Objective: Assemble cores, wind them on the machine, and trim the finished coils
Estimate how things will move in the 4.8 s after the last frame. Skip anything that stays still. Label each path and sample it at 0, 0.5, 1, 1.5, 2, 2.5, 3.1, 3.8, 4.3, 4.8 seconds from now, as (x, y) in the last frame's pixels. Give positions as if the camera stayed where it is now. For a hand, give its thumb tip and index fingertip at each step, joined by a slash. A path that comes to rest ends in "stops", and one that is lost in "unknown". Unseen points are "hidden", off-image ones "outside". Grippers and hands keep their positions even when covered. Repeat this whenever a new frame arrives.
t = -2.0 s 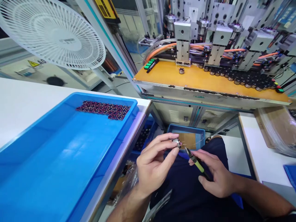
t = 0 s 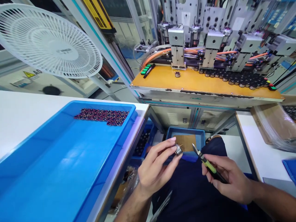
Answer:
green and black wire cutters: (208, 164) (202, 169) (198, 166) (197, 165) (197, 165) (199, 160) (202, 76) (196, 78) stops
small wound stator coil: (178, 150) (177, 152) (176, 152) (177, 152) (176, 153) (176, 151) (156, 156) (90, 133) hidden hidden
left hand: (177, 153)/(178, 149) (175, 159)/(170, 155) (174, 160)/(167, 154) (174, 161)/(166, 152) (173, 161)/(165, 151) (173, 159)/(168, 151) (154, 156)/(156, 148) (89, 123)/(88, 123) unknown
right hand: (210, 180)/(201, 157) (213, 191)/(195, 164) (206, 186)/(190, 161) (206, 189)/(189, 158) (205, 186)/(187, 160) (202, 177)/(190, 162) (205, 85)/(202, 74) (196, 82)/(199, 79) (196, 81)/(199, 77) (193, 82)/(197, 81)

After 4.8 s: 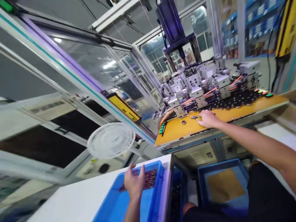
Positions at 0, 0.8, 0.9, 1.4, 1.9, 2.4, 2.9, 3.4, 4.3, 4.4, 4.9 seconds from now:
small wound stator coil: (184, 122) (180, 131) (182, 141) (196, 192) (202, 195) (207, 199) (214, 203) (219, 209) (226, 211) (224, 209) (229, 214)
left hand: (144, 161)/(139, 159) (184, 128)/(177, 124) (185, 141)/(175, 135) (200, 200)/(178, 191) (205, 204)/(183, 190) (212, 207)/(187, 189) (215, 215)/(210, 202) (222, 219)/(216, 203) outside/(225, 202) (227, 218)/(221, 198) outside/(227, 207)
right hand: (197, 120)/(200, 118) (197, 120)/(198, 117) (196, 120)/(197, 116) (211, 201)/(211, 203) (220, 218)/(215, 198) (216, 202)/(223, 203) (219, 201)/(225, 201) (221, 203)/(230, 205) (214, 194)/(222, 197) (218, 190)/(226, 194) (231, 205)/(233, 213)

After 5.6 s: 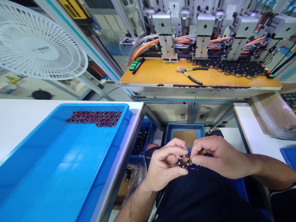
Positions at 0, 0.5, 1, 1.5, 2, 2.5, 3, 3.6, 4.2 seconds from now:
small wound stator coil: (184, 162) (183, 166) (183, 160) (185, 151) (185, 156) (187, 148) (191, 155) (192, 153) (190, 148)
left hand: (189, 177)/(188, 156) (184, 186)/(186, 161) (187, 175)/(189, 156) (186, 160)/(187, 148) (173, 176)/(169, 161) (185, 157)/(185, 145) (184, 155)/(192, 154) (181, 151)/(193, 146) (172, 151)/(183, 139)
right hand: (192, 161)/(194, 168) (193, 168)/(187, 165) (193, 159)/(192, 161) (193, 152)/(192, 155) (195, 151)/(193, 155) (197, 147)/(194, 152) (199, 153)/(196, 155) (200, 149)/(197, 153) (200, 145)/(198, 151)

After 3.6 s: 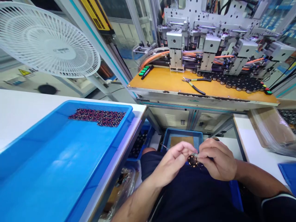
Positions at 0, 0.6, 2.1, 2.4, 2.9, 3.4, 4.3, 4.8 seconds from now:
green and black wire cutters: (192, 82) (192, 82) (192, 82) (192, 82) (192, 82) (192, 82) (193, 84) (201, 110)
small wound stator coil: (193, 160) (192, 155) (188, 151) (191, 148) (190, 151) (187, 149) (171, 148) (167, 145)
left hand: (183, 158)/(194, 153) (175, 157)/(185, 146) (174, 142)/(177, 140) (190, 160)/(186, 144) (191, 158)/(193, 146) (186, 157)/(191, 149) (170, 157)/(173, 155) (166, 153)/(168, 150)
right hand: (201, 157)/(198, 161) (201, 153)/(199, 158) (186, 160)/(185, 150) (194, 151)/(194, 150) (196, 154)/(195, 156) (213, 148)/(210, 149) (188, 90)/(193, 84) (204, 118)/(197, 107)

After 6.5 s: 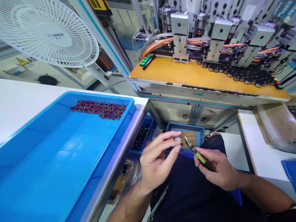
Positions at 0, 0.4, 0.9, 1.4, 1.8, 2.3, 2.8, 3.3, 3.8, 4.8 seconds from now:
green and black wire cutters: (199, 156) (207, 155) (210, 169) (202, 167) (198, 165) (197, 164) (200, 163) (201, 157) (208, 157) (204, 157)
small wound stator coil: (178, 141) (180, 145) (181, 148) (180, 150) (179, 149) (177, 149) (177, 148) (166, 150) (170, 140) (170, 136)
left hand: (178, 147)/(181, 145) (179, 152)/(169, 145) (179, 151)/(181, 148) (174, 158)/(164, 149) (175, 157)/(164, 145) (176, 157)/(160, 142) (175, 157)/(161, 140) (162, 157)/(161, 133) (165, 144)/(168, 133) (166, 141)/(166, 131)
right hand: (199, 168)/(189, 153) (208, 169)/(200, 146) (213, 188)/(206, 159) (212, 190)/(200, 159) (210, 189)/(195, 158) (207, 186)/(190, 156) (204, 178)/(192, 168) (209, 174)/(201, 148) (212, 170)/(204, 156) (206, 171)/(199, 156)

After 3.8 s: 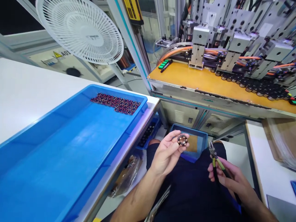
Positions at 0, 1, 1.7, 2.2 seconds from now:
green and black wire cutters: (217, 162) (213, 163) (198, 87) (189, 78)
small wound stator coil: (182, 141) (182, 137) (130, 161) (82, 137)
left hand: (178, 143)/(180, 133) (178, 140)/(178, 131) (134, 165)/(131, 156) (81, 132)/(85, 133)
right hand: (218, 177)/(211, 161) (212, 177)/(206, 161) (201, 98)/(197, 84) (189, 83)/(190, 76)

